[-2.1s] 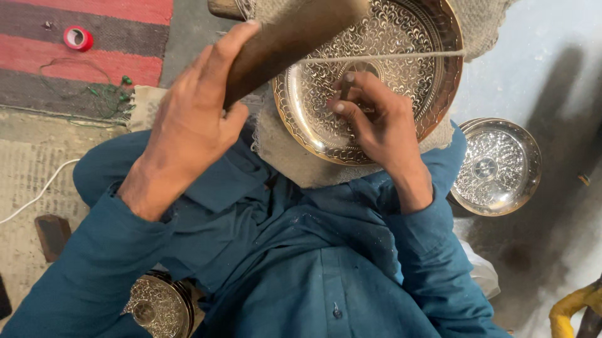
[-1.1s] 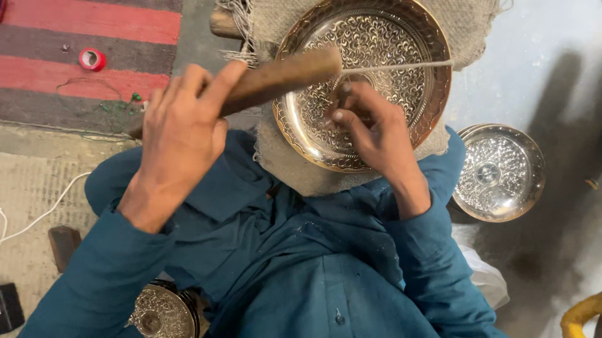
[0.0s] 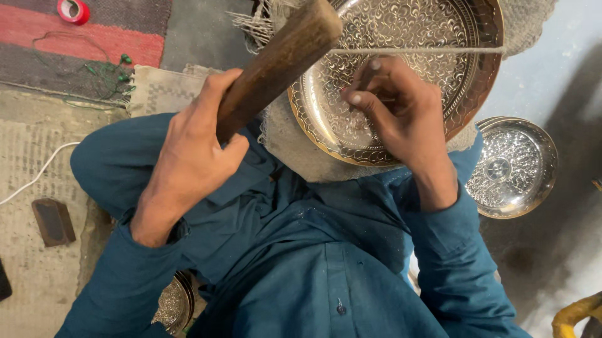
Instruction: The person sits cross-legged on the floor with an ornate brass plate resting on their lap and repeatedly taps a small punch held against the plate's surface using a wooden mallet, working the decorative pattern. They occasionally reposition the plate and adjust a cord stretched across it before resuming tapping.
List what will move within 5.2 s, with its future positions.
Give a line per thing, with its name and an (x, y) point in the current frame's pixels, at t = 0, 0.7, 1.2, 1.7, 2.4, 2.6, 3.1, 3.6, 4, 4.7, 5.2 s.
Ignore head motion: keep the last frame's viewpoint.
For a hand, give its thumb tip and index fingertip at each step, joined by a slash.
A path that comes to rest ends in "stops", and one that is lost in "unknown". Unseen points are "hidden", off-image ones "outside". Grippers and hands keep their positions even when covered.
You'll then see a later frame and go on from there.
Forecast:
wooden mallet stick: (262, 80) (261, 73) (250, 57) (256, 38) (257, 44) (259, 62) (227, 48) (260, 57) (250, 71) (258, 58) (262, 63)
small metal punch: (363, 83) (361, 80) (360, 76) (358, 79) (355, 79) (356, 80) (360, 71) (356, 75) (355, 73) stops
left hand: (240, 133)/(234, 71) (232, 99)/(269, 34) (220, 76)/(256, 8) (217, 72)/(259, 24) (230, 88)/(228, 14) (226, 98)/(252, 29) (220, 107)/(208, 30) (227, 107)/(226, 35) (219, 86)/(254, 22) (244, 98)/(254, 25) (225, 88)/(251, 29)
right hand: (353, 94)/(361, 72) (349, 92)/(357, 74) (348, 91)/(356, 65) (347, 91)/(355, 72) (346, 91)/(354, 72) (343, 92)/(352, 73) (348, 87)/(352, 61) (346, 88)/(352, 72) (345, 88)/(352, 68) (344, 90)/(350, 72) (344, 88)/(355, 79)

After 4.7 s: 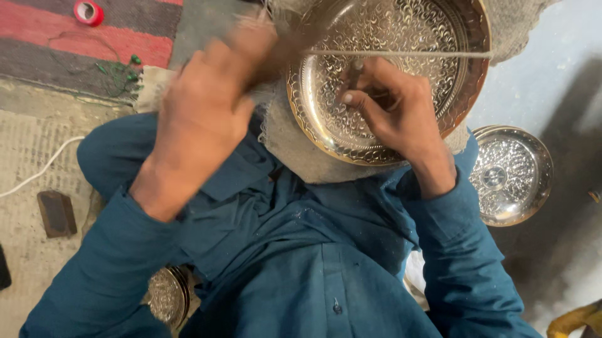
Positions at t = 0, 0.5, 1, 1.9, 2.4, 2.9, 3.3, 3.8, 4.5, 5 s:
wooden mallet stick: (263, 64) (269, 68) (284, 46) (275, 65) (283, 45) (257, 78) (265, 75) (230, 223) (248, 240) (248, 240)
small metal punch: (352, 81) (351, 80) (349, 81) (348, 82) (345, 83) (362, 71) (360, 72) (581, 87) (513, 51) (546, 116)
beige cord: (389, 54) (389, 54) (389, 54) (389, 54) (389, 54) (389, 54) (389, 54) (389, 54) (385, 40) (389, 48)
left hand: (249, 101)/(261, 33) (231, 91)/(258, 37) (251, 94)/(264, 32) (234, 93)/(261, 29) (242, 98)/(250, 30) (253, 137)/(238, 86) (259, 132)/(244, 82) (233, 247)/(233, 211) (292, 103)/(281, 92) (251, 207)/(240, 205)
right hand: (344, 96)/(350, 80) (344, 95)/(355, 87) (345, 96)/(350, 84) (344, 96)/(349, 88) (343, 98)/(343, 77) (359, 88)/(362, 72) (353, 85)/(358, 62) (570, 86)/(578, 77) (486, 47)/(491, 42) (549, 126)/(542, 116)

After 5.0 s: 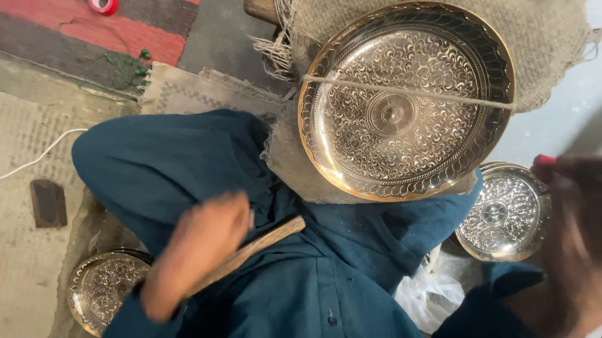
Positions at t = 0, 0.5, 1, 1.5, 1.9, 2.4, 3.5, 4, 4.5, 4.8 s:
wooden mallet stick: (240, 257) (232, 242) (235, 120) (243, 63) (228, 72) (248, 53) (253, 77) (251, 76) (248, 56) (243, 80)
small metal punch: (560, 164) (367, 114) (359, 109) (356, 110) stops
left hand: (253, 216)/(242, 213) (228, 251)/(226, 239) (235, 162)/(231, 120) (228, 94)/(266, 24) (218, 84)/(269, 33) (218, 80)/(262, 17) (225, 106)/(259, 46) (234, 90)/(279, 36) (240, 84)/(270, 22) (227, 77)/(279, 35)
right hand: (561, 175)/(555, 163) (359, 125)/(368, 102) (347, 119)/(355, 97) (343, 120)/(350, 102) (342, 121)/(347, 99) (337, 123)/(343, 111) (341, 124)/(350, 105) (343, 124)/(350, 107) (344, 124)/(352, 116) (343, 123)/(348, 109)

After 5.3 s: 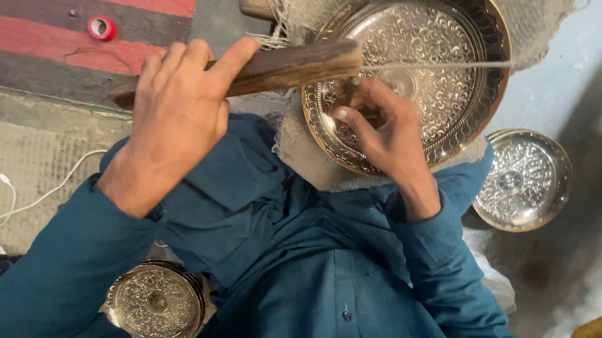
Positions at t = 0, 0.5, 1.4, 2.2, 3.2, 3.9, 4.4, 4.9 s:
wooden mallet stick: (243, 73) (265, 93) (262, 62) (251, 73) (263, 97) (254, 95) (255, 89) (268, 107)
small metal punch: (347, 98) (352, 104) (351, 103) (351, 107) (352, 109) (350, 110) (355, 106) (350, 113)
left hand: (216, 87)/(253, 35) (243, 139)/(244, 82) (246, 105)/(253, 32) (233, 131)/(230, 71) (238, 123)/(265, 64) (222, 117)/(255, 61) (225, 125)/(237, 70) (253, 148)/(250, 89)
right hand: (339, 113)/(341, 93) (344, 119)/(346, 95) (344, 119)/(345, 99) (344, 122)/(342, 102) (346, 126)/(348, 108) (343, 125)/(345, 107) (344, 124)/(352, 114) (347, 130)/(348, 112)

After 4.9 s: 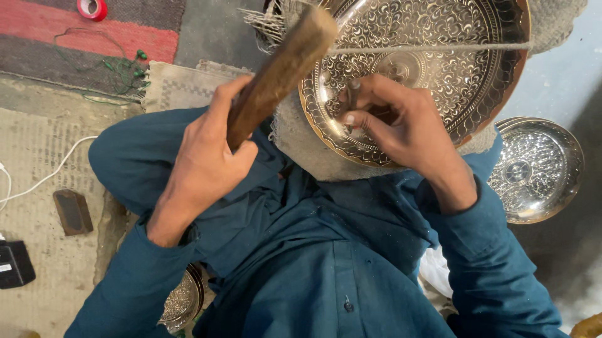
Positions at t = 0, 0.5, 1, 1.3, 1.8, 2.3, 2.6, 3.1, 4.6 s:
wooden mallet stick: (265, 92) (265, 82) (257, 57) (258, 90) (224, 50) (256, 70) (281, 95) (280, 89) (251, 68)
left hand: (250, 136)/(246, 73) (238, 117)/(254, 44) (242, 115)/(231, 42) (226, 114)/(256, 54) (236, 109)/(218, 48) (235, 111)/(237, 49) (260, 135)/(258, 77) (247, 117)/(273, 52) (237, 121)/(229, 60)

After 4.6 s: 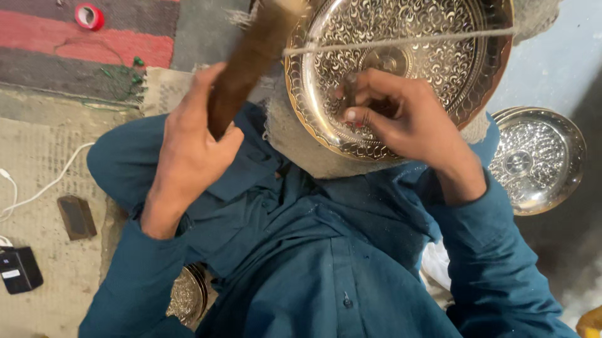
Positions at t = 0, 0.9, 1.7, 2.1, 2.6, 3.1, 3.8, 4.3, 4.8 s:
wooden mallet stick: (243, 70) (266, 69) (269, 87) (240, 64) (265, 108) (277, 97) (276, 69) (282, 86) (269, 69)
small metal punch: (350, 96) (349, 97) (347, 97) (358, 86) (348, 98) (346, 96) (343, 90) stops
left hand: (232, 123)/(220, 64) (256, 118)/(251, 46) (237, 114)/(260, 55) (234, 119)/(217, 60) (268, 158)/(251, 110) (245, 130)/(254, 65) (261, 114)/(247, 50) (252, 120)/(264, 62) (253, 112)/(241, 42)

